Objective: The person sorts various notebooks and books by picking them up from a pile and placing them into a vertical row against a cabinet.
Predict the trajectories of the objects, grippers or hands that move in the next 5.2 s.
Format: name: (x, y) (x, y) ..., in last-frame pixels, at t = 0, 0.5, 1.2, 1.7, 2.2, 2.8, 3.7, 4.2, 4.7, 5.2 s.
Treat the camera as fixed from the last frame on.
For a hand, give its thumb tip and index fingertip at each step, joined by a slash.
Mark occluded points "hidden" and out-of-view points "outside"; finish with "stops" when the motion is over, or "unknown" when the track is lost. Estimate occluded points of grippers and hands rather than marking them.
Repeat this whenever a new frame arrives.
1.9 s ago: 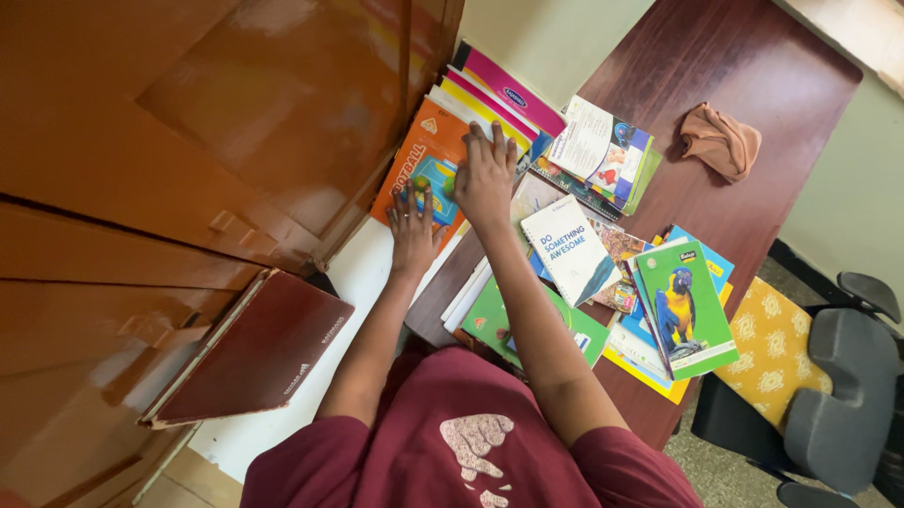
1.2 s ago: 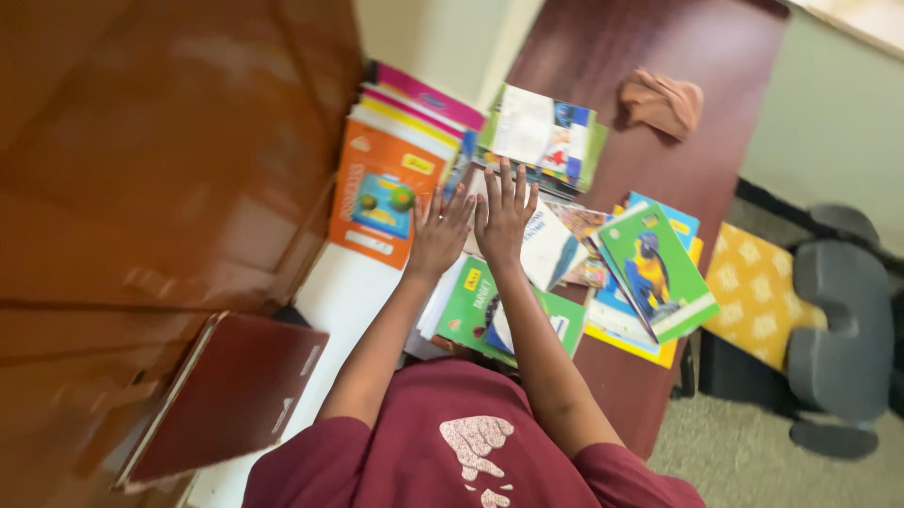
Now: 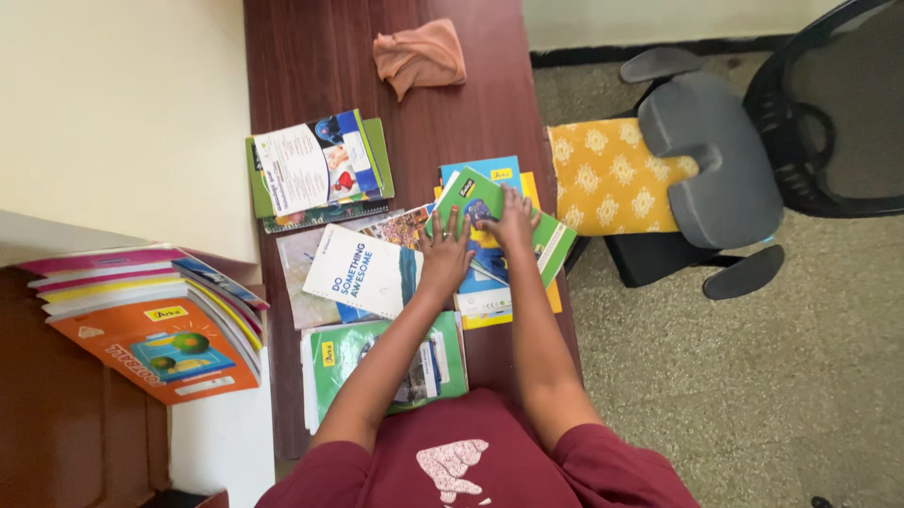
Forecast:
green parrot-cover notebooks: (500, 229) (489, 240) (460, 258) (453, 232) (365, 265) (203, 378) (186, 360) (176, 386) stops
left hand: (475, 253)/(468, 217) (465, 247)/(436, 219) (444, 240)/(427, 235) (426, 229)/(414, 210) (292, 337)/(256, 319) outside (226, 496)/outside (228, 495)/outside (201, 498)/outside (202, 494)/outside
right hand: (476, 228)/(506, 184) (474, 222)/(507, 195) (470, 221)/(504, 203) (471, 214)/(478, 202) (353, 325)/(346, 308) (186, 478)/(184, 459) (166, 452)/(190, 428) (116, 502)/(75, 492) (126, 501)/(78, 490) outside/(71, 507)

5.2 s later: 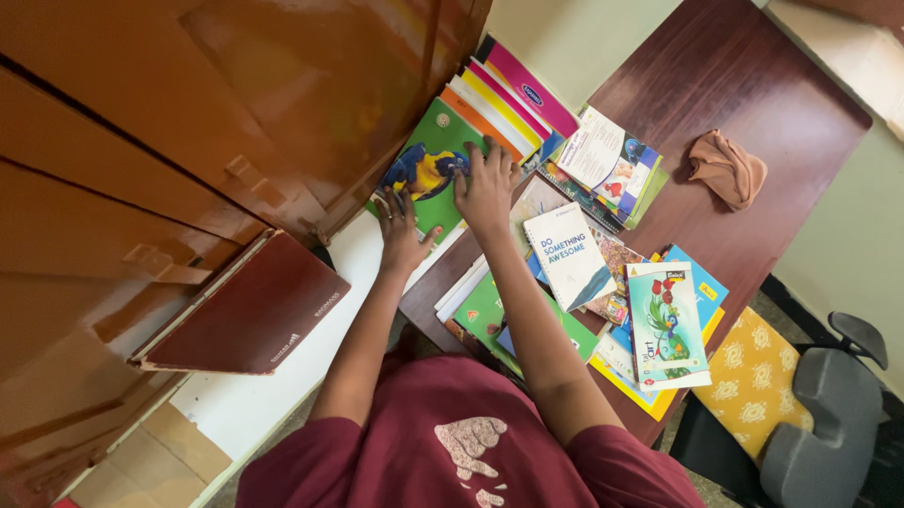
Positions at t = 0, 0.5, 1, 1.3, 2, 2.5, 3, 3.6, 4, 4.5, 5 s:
green parrot-cover notebooks: (431, 172) (434, 174) (438, 169) (438, 168) (464, 155) stops
teal peacock-and-roses art books: (667, 325) (667, 325) (667, 325) (667, 325) (667, 325) (667, 325) (667, 325) (667, 325) (663, 310) (662, 321) (683, 281)
left hand: (440, 229)/(404, 190) (435, 226)/(405, 184) (443, 252)/(415, 200) (439, 247)/(419, 196) (485, 230)/(478, 194) (618, 237)/(633, 207) (739, 262)/(763, 233) (723, 285)/(741, 267) (704, 279)/(718, 245) (716, 285)/(700, 242) (736, 230)/(742, 208)
right hand: (458, 175)/(468, 144) (464, 177)/(472, 146) (491, 180)/(497, 151) (490, 182)/(496, 152) (519, 200)/(524, 175) (643, 230)/(660, 212) (734, 265)/(755, 256) (710, 282)/(766, 279) (715, 278)/(762, 286) (714, 285)/(758, 297) (775, 267)/(777, 264)

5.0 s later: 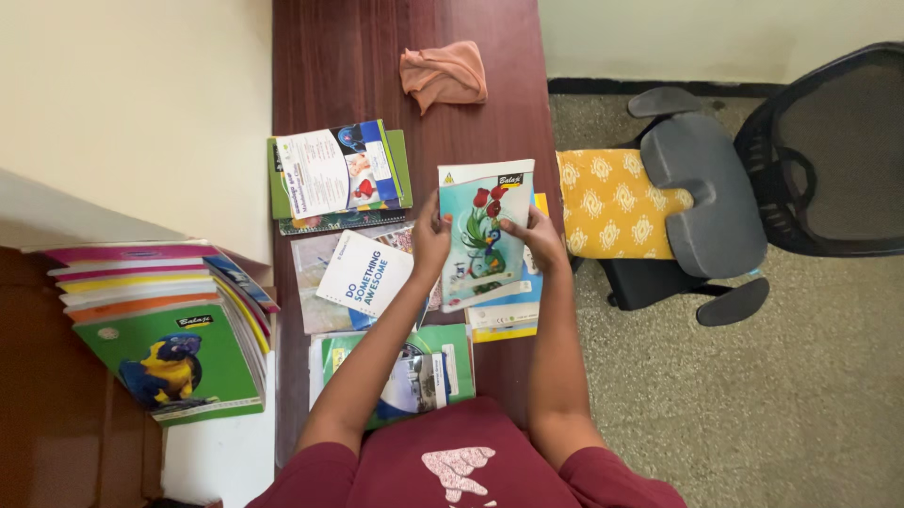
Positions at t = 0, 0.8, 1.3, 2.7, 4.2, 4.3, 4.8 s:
teal peacock-and-roses art books: (484, 233) (423, 232) (266, 320) (208, 367) stops
left hand: (449, 217)/(438, 192) (376, 301)/(326, 272) (163, 475)/(98, 469) (248, 481)/(161, 477) (244, 487)/(168, 475) (241, 486)/(164, 476) (193, 489)/(132, 507)
right hand: (502, 222)/(508, 206) (440, 281)/(441, 256) (269, 414)/(260, 385) (155, 469)/(131, 451) (115, 485)/(69, 463) (113, 482)/(65, 469) (164, 450)/(105, 451)

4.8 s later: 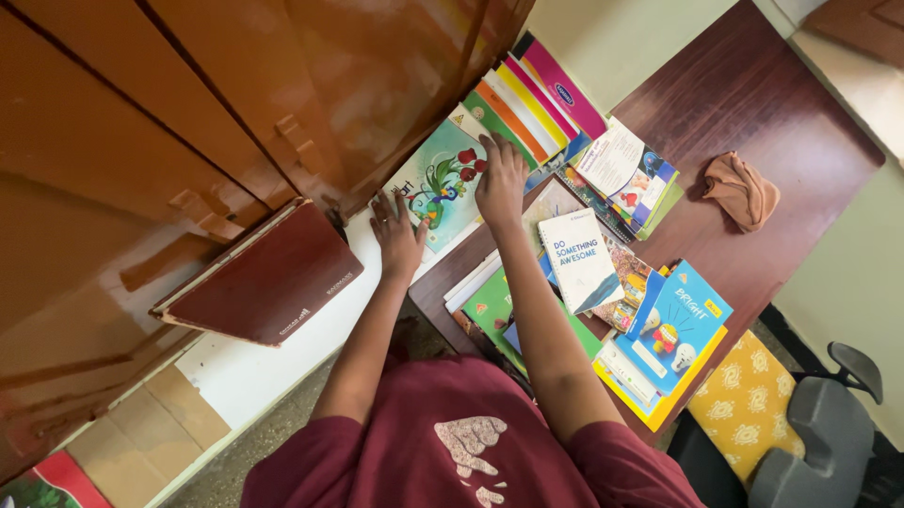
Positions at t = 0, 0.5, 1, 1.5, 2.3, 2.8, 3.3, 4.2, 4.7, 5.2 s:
left hand: (427, 220)/(396, 192) (428, 223)/(399, 191) (408, 221)/(383, 196) (419, 213)/(394, 194) (420, 217)/(399, 198) (467, 225)/(459, 197) (612, 266)/(623, 241) (760, 308)/(784, 291) (732, 325)/(752, 304) (722, 327)/(732, 309)
right hand: (492, 172)/(484, 137) (491, 173)/(484, 138) (493, 176)/(484, 138) (492, 171)/(487, 142) (461, 172)/(455, 132) (519, 192)/(513, 165) (670, 258)/(676, 237) (757, 324)/(772, 317) (755, 320)/(808, 345) (768, 337)/(794, 351)

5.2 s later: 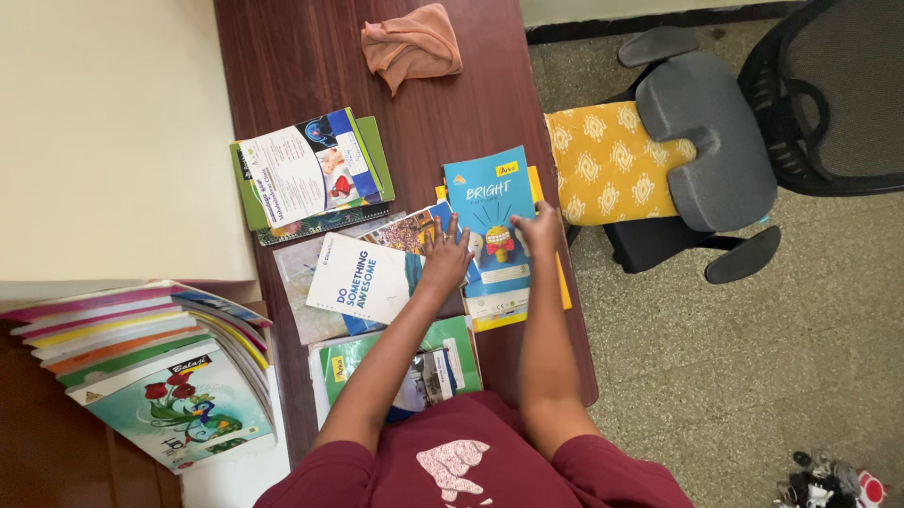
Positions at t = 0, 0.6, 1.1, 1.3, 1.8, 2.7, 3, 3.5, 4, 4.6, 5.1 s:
blue BRIGHT notebook: (496, 217) (473, 191) (435, 199) (413, 202) (291, 260) (198, 359) (195, 358) (178, 362) (176, 365) (172, 369) (171, 375)
left hand: (474, 255)/(466, 228) (436, 215)/(426, 195) (385, 252)/(365, 227) (356, 273)/(330, 249) (209, 400)/(160, 397) (101, 503)/(33, 507) (117, 493)/outside (171, 491)/outside (183, 483)/(124, 499) (189, 472)/(125, 490) (161, 498)/outside
right hand: (511, 217)/(536, 204) (495, 205)/(498, 186) (445, 241)/(447, 224) (419, 261)/(422, 244) (273, 370)/(277, 353) (149, 466)/(130, 439) (149, 450)/(133, 423) (137, 442)/(120, 417) (137, 447)/(105, 438) (132, 448)/(112, 445) (110, 493)/(51, 491)

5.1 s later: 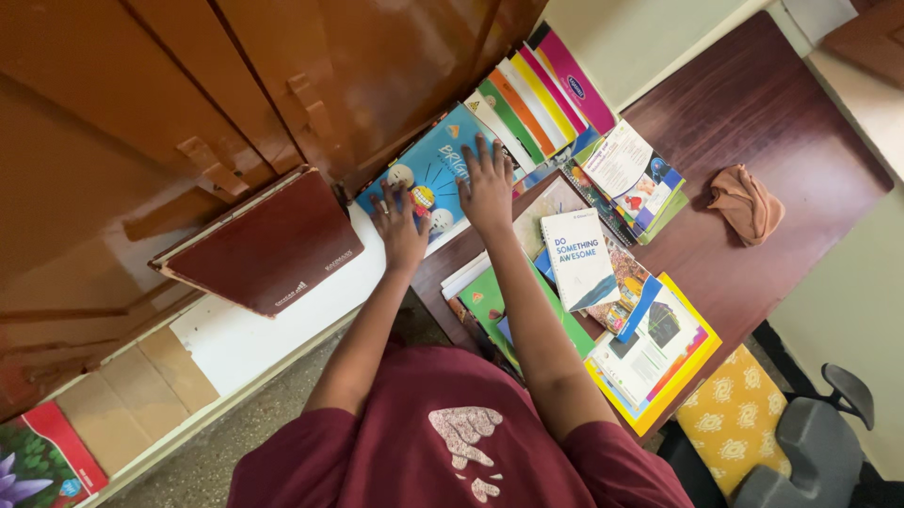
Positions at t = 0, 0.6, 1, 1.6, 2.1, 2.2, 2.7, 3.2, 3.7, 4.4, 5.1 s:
blue BRIGHT notebook: (434, 179) (434, 182) (435, 185) (438, 183) (446, 196) stops
white and blue medical brochure: (631, 172) (631, 172) (631, 172) (631, 172) (631, 172) (631, 172) (631, 172) (631, 172) (631, 172) (631, 172) (636, 303)
left hand: (429, 215)/(403, 184) (428, 214)/(399, 183) (432, 222)/(403, 184) (424, 220)/(403, 187) (474, 222)/(465, 191) (494, 227)/(492, 201) (606, 266)/(616, 251) (677, 273)/(699, 253) (692, 258)/(707, 241) (688, 252)/(710, 221) (713, 245)/(719, 222)
right hand: (461, 180)/(465, 145) (441, 159)/(435, 125) (440, 160)/(438, 125) (499, 181)/(499, 150) (519, 201)/(519, 174) (534, 207)/(537, 181) (631, 268)/(638, 251) (689, 288)/(703, 276) (697, 270)/(708, 260) (712, 234)/(735, 233) (700, 312)/(704, 314)

